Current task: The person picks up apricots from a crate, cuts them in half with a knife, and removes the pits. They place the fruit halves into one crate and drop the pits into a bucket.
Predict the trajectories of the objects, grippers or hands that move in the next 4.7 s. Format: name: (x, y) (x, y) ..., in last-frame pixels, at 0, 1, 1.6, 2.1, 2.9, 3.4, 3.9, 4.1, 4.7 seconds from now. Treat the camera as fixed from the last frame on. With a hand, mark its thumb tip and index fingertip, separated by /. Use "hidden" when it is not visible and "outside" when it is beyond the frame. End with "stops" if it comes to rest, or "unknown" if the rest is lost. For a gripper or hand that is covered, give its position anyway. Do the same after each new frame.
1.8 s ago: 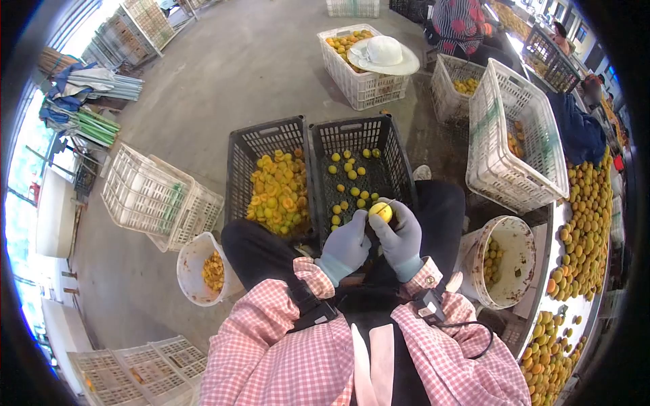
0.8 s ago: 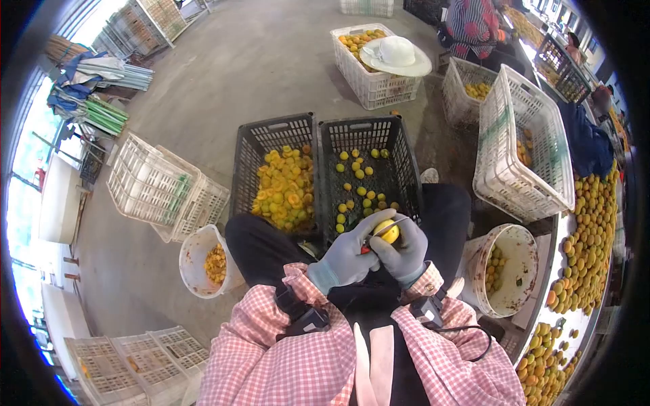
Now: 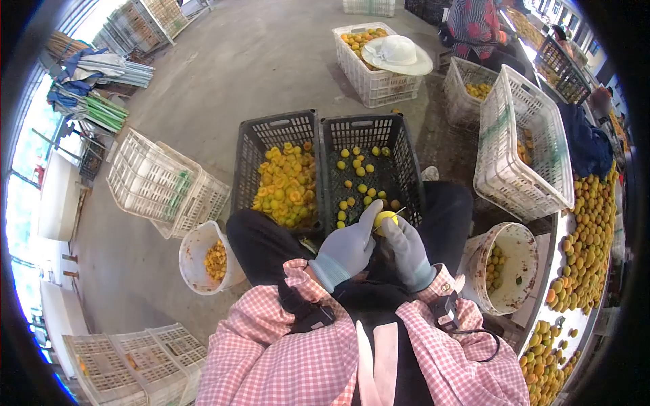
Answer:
red-handled knife: (384, 221) (374, 229) (379, 236) (386, 226) (349, 210) (308, 173) (289, 149) (293, 148) (298, 154)
yellow-green apricot: (385, 221) (381, 237) (377, 243) (386, 233) (445, 216) hidden hidden hidden hidden
left hand: (369, 243)/(374, 201) (389, 255)/(378, 221) (390, 268)/(384, 219) (398, 244)/(390, 211) (347, 178)/(374, 190) (305, 146)/(330, 160) (284, 134)/(303, 142) (289, 137)/(306, 146) (296, 147)/(310, 155)
right hand: (388, 221)/(378, 224) (394, 208)/(366, 220) (374, 224)/(360, 225) (407, 206)/(375, 213) (468, 205)/(442, 197) (515, 205)/(511, 195) (376, 213)/(377, 207) (368, 209)/(371, 201) (360, 181)/(354, 178)

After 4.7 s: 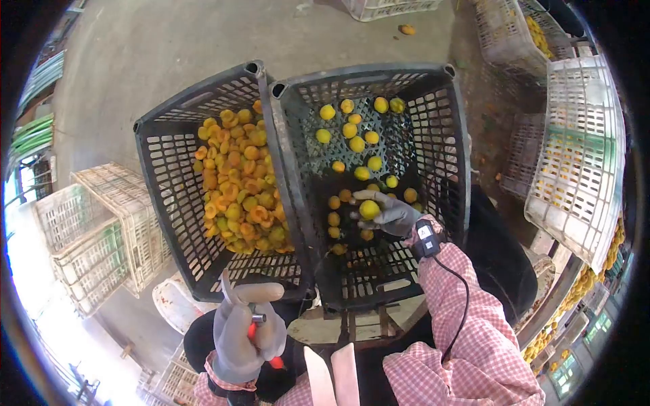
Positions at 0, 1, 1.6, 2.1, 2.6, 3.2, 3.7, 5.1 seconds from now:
red-handled knife: (251, 327) (262, 325) (278, 333) (291, 333) outside outside outside outside
yellow-green apricot: (369, 210) hidden hidden (360, 249) outside outside outside outside
left hand: (237, 304)/(274, 290) (242, 304)/(278, 293) (275, 318)/(298, 300) (321, 331)/(303, 278) outside outside outside outside
right hand: (369, 215)/(355, 200) (361, 209)/(359, 201) (354, 210)/(368, 193) (346, 274)/(344, 217) outside outside outside outside

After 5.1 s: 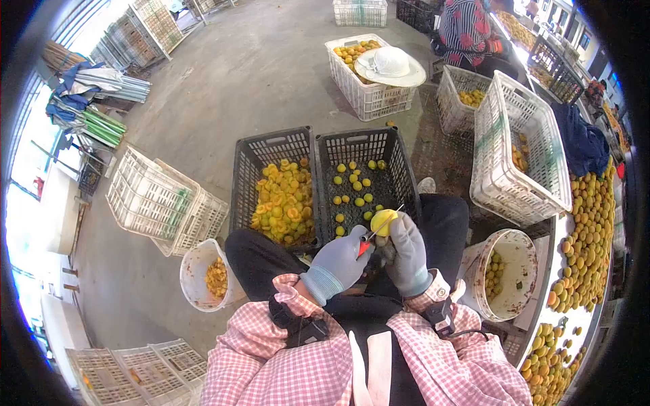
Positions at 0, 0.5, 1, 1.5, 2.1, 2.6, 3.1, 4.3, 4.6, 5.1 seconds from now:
red-handled knife: (367, 243) (341, 252) (366, 249) (343, 249) (355, 277) (352, 290) (351, 298) (360, 260) (371, 265) (364, 254)
yellow-green apricot: (384, 222) (403, 212) (378, 249) (386, 236) (402, 267) (399, 272) (397, 279) (388, 248) (380, 259) (387, 240)
left hand: (372, 248)/(362, 237) (361, 266)/(359, 258) (386, 268)/(376, 219) (366, 256)/(365, 226) (375, 278)/(376, 261) (375, 292)/(372, 276) (373, 301)/(376, 281) (387, 270)/(378, 232) (386, 280)/(384, 232) (396, 253)/(395, 215)
right hand: (399, 219)/(382, 217) (424, 202)/(402, 204) (377, 233)/(362, 226) (394, 231)/(380, 222) (390, 289)/(387, 249) (386, 299)/(383, 261) (389, 306)/(377, 270) (395, 236)/(381, 236) (374, 250)/(365, 237) (395, 223)/(387, 232)

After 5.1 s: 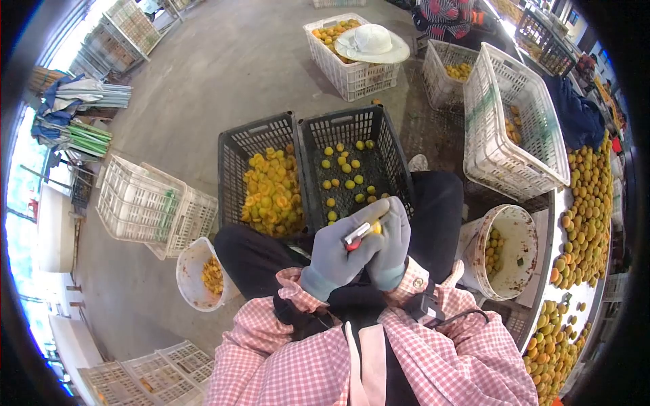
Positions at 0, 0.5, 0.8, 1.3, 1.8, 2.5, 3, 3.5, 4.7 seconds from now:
red-handled knife: (356, 240) (367, 253) (356, 223) (345, 198) hidden hidden (363, 211) (363, 211) (296, 214)
yellow-green apricot: (374, 228) (384, 231) (382, 212) (396, 210) (386, 227) (388, 220) (403, 205) hidden hidden
left hand: (385, 242)/(381, 201) (387, 250)/(394, 203) (388, 221)/(384, 188) (363, 189)/(347, 188) (401, 242)/(379, 210) (404, 219)/(379, 221) (332, 182)/(342, 202) (346, 198)/(344, 200) (312, 182)/(316, 188)
right hand: (382, 209)/(374, 220) (357, 233)/(372, 219) (406, 192)/(386, 206) (407, 188)/(392, 204) (390, 197)/(371, 197) (409, 194)/(393, 209) (418, 184)/(395, 193) (498, 192)/(499, 185) (351, 193)/(350, 195)

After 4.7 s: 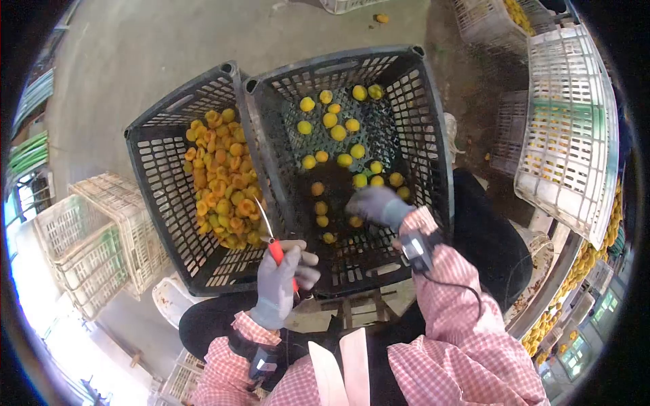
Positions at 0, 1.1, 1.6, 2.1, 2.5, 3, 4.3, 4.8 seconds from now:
red-handled knife: (274, 247) (347, 320) (352, 340) (352, 354) (353, 359) (357, 357) (369, 323) (373, 318)
yellow-orange apricot: hidden (397, 402) outside outside outside outside outside outside
left hand: (297, 250)/(304, 246) (366, 399)/(366, 386) outside outside outside outside (398, 402)/(393, 393) (399, 399)/(394, 387)
right hand: (356, 214)/(354, 209) outside/(386, 390) outside outside outside outside outside outside

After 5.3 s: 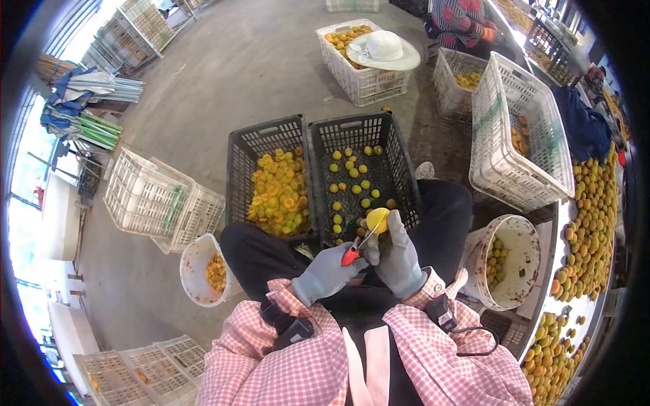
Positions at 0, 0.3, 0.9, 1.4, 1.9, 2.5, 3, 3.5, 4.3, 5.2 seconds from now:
red-handled knife: (353, 252) (334, 245) (382, 252) (391, 272) (369, 251) (373, 249) (376, 231) (364, 216) (362, 203) (362, 203)
yellow-orange apricot: (379, 220) (395, 220) (383, 251) (395, 263) (379, 247) (383, 245) (380, 248) (385, 238) (381, 236) (385, 218)
left hand: (366, 265)/(365, 255) (357, 261)/(354, 248) (389, 273)/(371, 240) (390, 280)/(373, 257) (392, 260)/(370, 251) (386, 249)/(374, 247) (388, 269)/(372, 219) (371, 217)/(357, 192) (395, 245)/(375, 226) (274, 184)/(302, 196)
right hand: (400, 210)/(367, 226) (411, 210)/(388, 215) (378, 243)/(373, 244) (381, 262)/(372, 240) (386, 228)/(376, 237) (394, 222)/(384, 235) (390, 220)/(370, 218) (390, 212)/(383, 222) (376, 219)/(364, 215) (398, 197)/(378, 205)

